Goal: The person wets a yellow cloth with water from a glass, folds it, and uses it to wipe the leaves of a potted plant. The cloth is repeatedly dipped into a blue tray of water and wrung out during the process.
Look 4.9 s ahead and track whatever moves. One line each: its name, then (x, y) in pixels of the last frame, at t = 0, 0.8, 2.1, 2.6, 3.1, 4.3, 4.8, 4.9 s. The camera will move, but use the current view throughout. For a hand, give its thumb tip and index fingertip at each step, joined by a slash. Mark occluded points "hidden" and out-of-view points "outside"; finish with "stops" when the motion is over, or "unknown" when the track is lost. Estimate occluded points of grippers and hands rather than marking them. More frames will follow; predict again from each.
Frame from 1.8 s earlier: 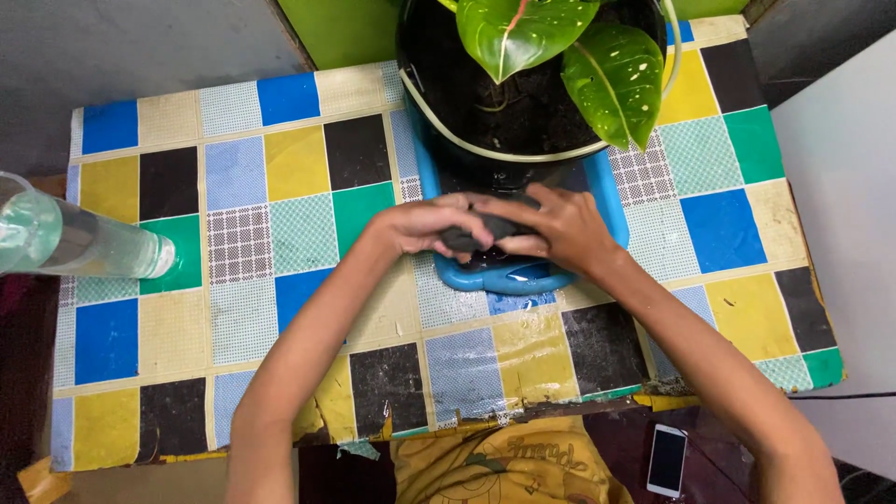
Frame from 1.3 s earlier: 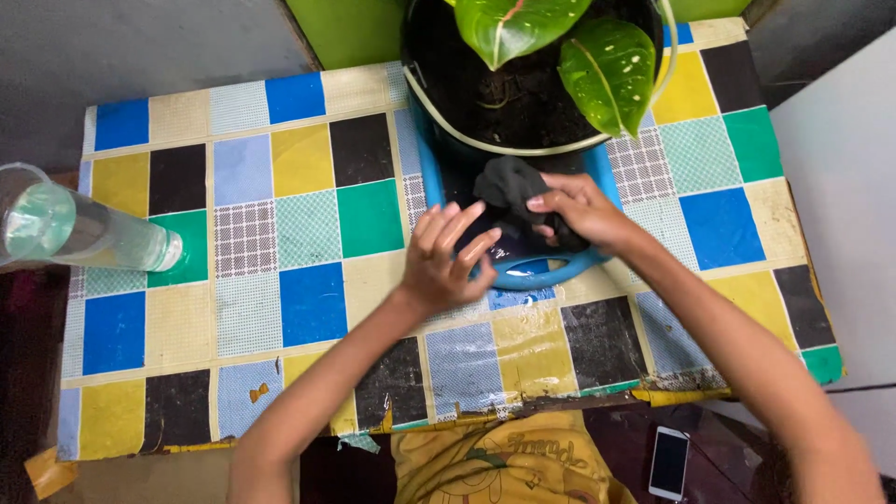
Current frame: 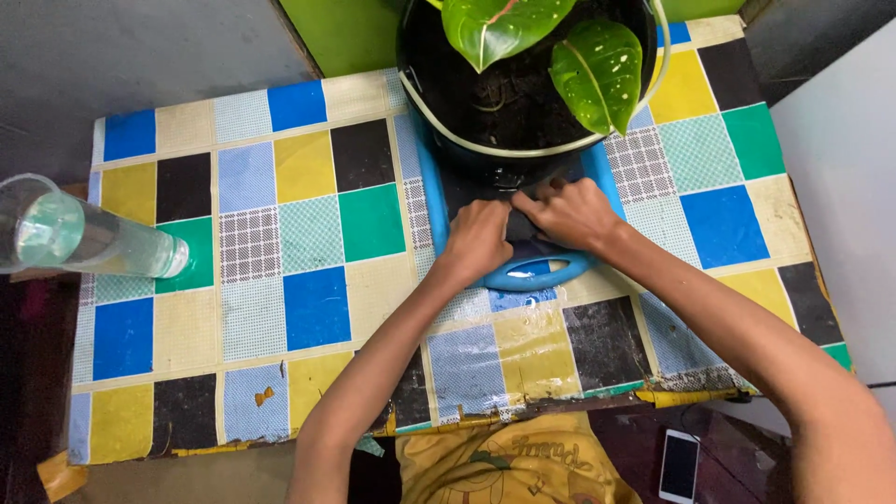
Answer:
dark gray cloth: (518, 224) (516, 231) (506, 242) (517, 208) (559, 289) (537, 232) (527, 243) (526, 238)
left hand: (492, 240)/(498, 228) (508, 282)/(514, 254) (481, 270)/(507, 225) (465, 249)/(460, 226) (507, 208)/(500, 214) (529, 283)/(541, 245) (525, 287)/(537, 261) (530, 283)/(538, 255)
right hand: (548, 225)/(519, 190) (522, 194)/(530, 202) (506, 254)/(495, 230) (533, 192)/(518, 194) (517, 251)/(521, 281) (550, 196)/(540, 202) (534, 204)/(533, 209) (532, 198)/(529, 202)

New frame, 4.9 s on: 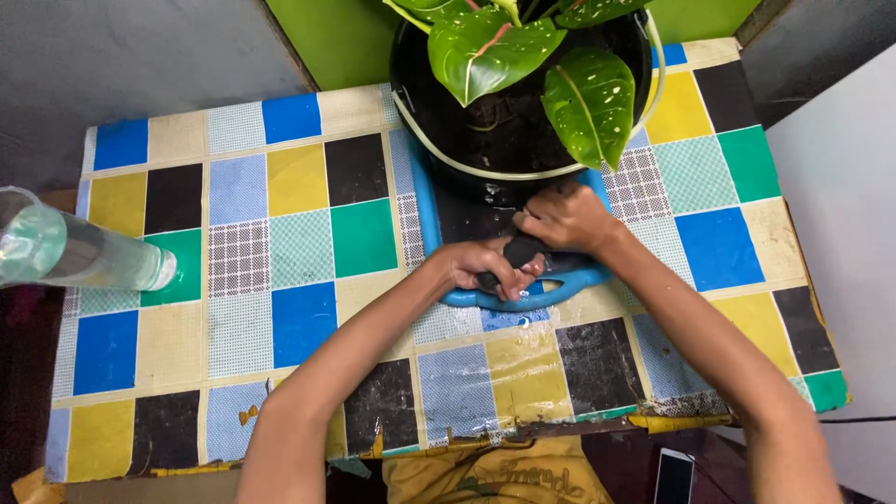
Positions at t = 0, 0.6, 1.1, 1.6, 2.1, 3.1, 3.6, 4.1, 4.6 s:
dark gray cloth: (519, 252) (526, 257) (501, 366) (507, 366) (488, 352) (576, 391) (519, 346) (522, 330) (520, 313)
left hand: (523, 298)/(532, 269) (486, 260)/(512, 216) (514, 407)/(475, 315) (439, 394)/(473, 383) (443, 400)/(455, 372) (457, 384)/(464, 363) (462, 370)/(470, 339) (427, 341)/(404, 311) (421, 298)/(410, 292)
right hand: (526, 211)/(523, 215) (535, 278)/(535, 222) (522, 377)/(522, 344) (528, 390)/(534, 341) (518, 362)/(516, 340) (710, 359)/(696, 363) (550, 365)/(555, 331) (601, 328)/(641, 294) (597, 288)/(633, 270)

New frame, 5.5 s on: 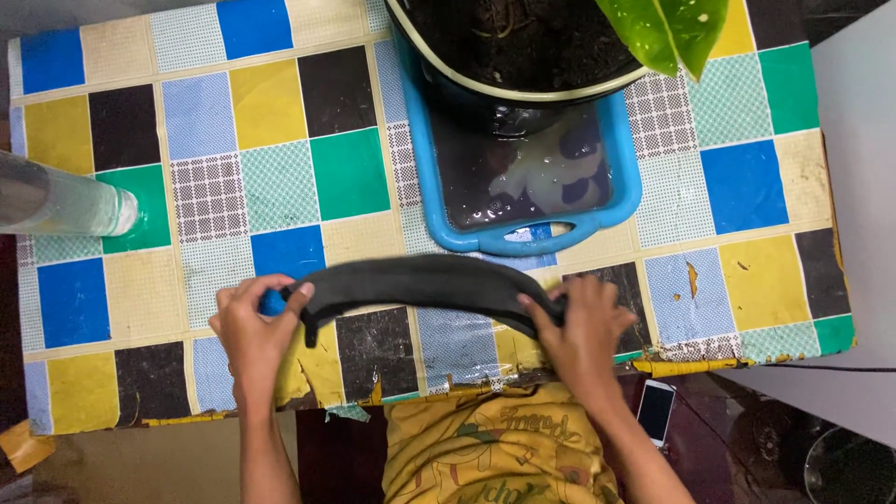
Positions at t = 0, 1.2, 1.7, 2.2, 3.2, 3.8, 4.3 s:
dark gray cloth: (427, 281) (272, 319) (240, 254) (406, 319) (519, 307) (516, 303) (509, 302)
left hand: (307, 293)/(292, 290) (172, 352)/(156, 357) (151, 316)/(136, 318) (294, 337)/(284, 335) (524, 340)/(517, 292) (489, 328)/(468, 270) (426, 308)/(401, 260)
right hand: (523, 302)/(550, 299) (376, 294)/(396, 276) (329, 217)/(346, 200) (509, 321)/(531, 304) (543, 326)/(562, 273) (543, 327)/(566, 265) (603, 307)/(633, 257)

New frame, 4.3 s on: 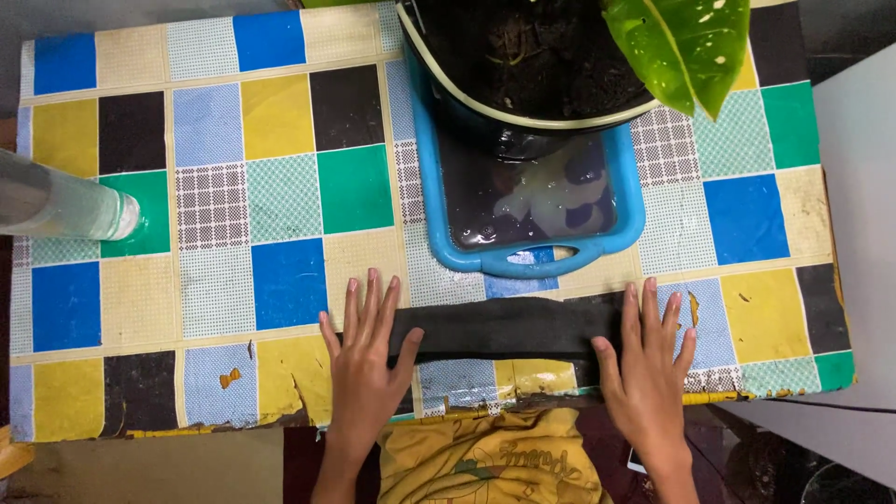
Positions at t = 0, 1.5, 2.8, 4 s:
dark gray cloth: (504, 329) (499, 360) (826, 138) (608, 206)
left hand: (419, 332)/(397, 281) (453, 376)/(489, 353) (650, 136)/(639, 90) (549, 233)/(563, 193)
right hand: (599, 339)/(630, 290) (472, 445)/(491, 386) (711, 175)/(830, 59) (584, 235)/(576, 176)

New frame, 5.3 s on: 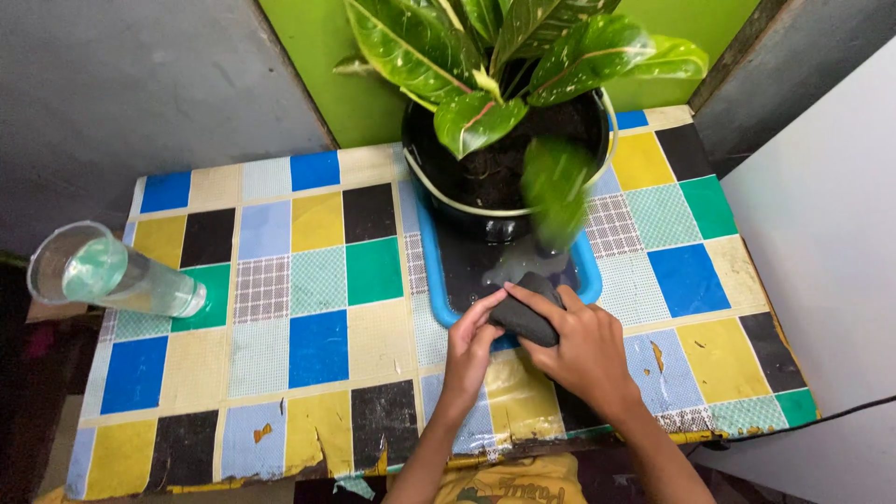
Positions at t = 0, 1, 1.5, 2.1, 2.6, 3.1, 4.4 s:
dark gray cloth: (526, 311) (569, 234) (597, 189) (605, 168) (606, 159) (607, 190) (612, 143)
left hand: (496, 332)/(504, 291) (490, 212)/(494, 194) (494, 218)/(491, 205) (594, 227)/(569, 176) (579, 229)/(564, 187) (559, 235)/(569, 186) (602, 229)/(592, 177)
right hand: (525, 336)/(512, 292) (553, 241)/(566, 200) (577, 193)/(586, 158) (598, 157)/(605, 130) (602, 106)/(606, 101) (605, 172)/(606, 151) (604, 128)/(614, 93)

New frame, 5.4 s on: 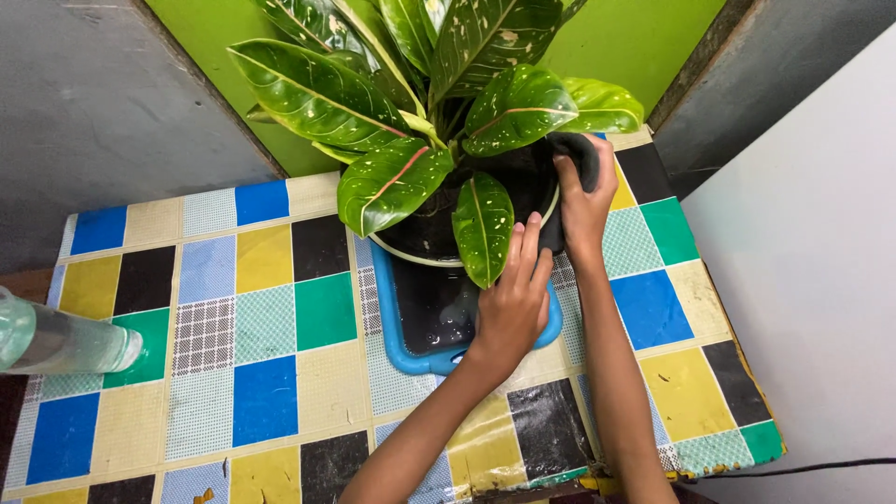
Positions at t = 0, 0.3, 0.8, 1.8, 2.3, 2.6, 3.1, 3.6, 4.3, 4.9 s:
dark gray cloth: (568, 175) (570, 186) (564, 212) (567, 199) (562, 182) (558, 106) (565, 106) (562, 196) (566, 207) (531, 252)
left hand: (534, 269)/(543, 245) (534, 274)/(537, 256) (531, 278)/(530, 272) (535, 283)/(531, 267) (544, 257)/(549, 212) (539, 241)/(547, 211) (540, 241)/(551, 213) (550, 256)/(552, 229) (463, 278)/(465, 249) (450, 282)/(473, 252)
right hand: (558, 152)/(572, 133) (561, 167)/(577, 140) (553, 207)/(570, 188) (554, 197)/(574, 173) (573, 129)/(583, 121) (578, 131)/(586, 125) (567, 138)/(575, 129) (565, 141)/(568, 135) (545, 189)/(574, 174) (523, 236)/(570, 220)

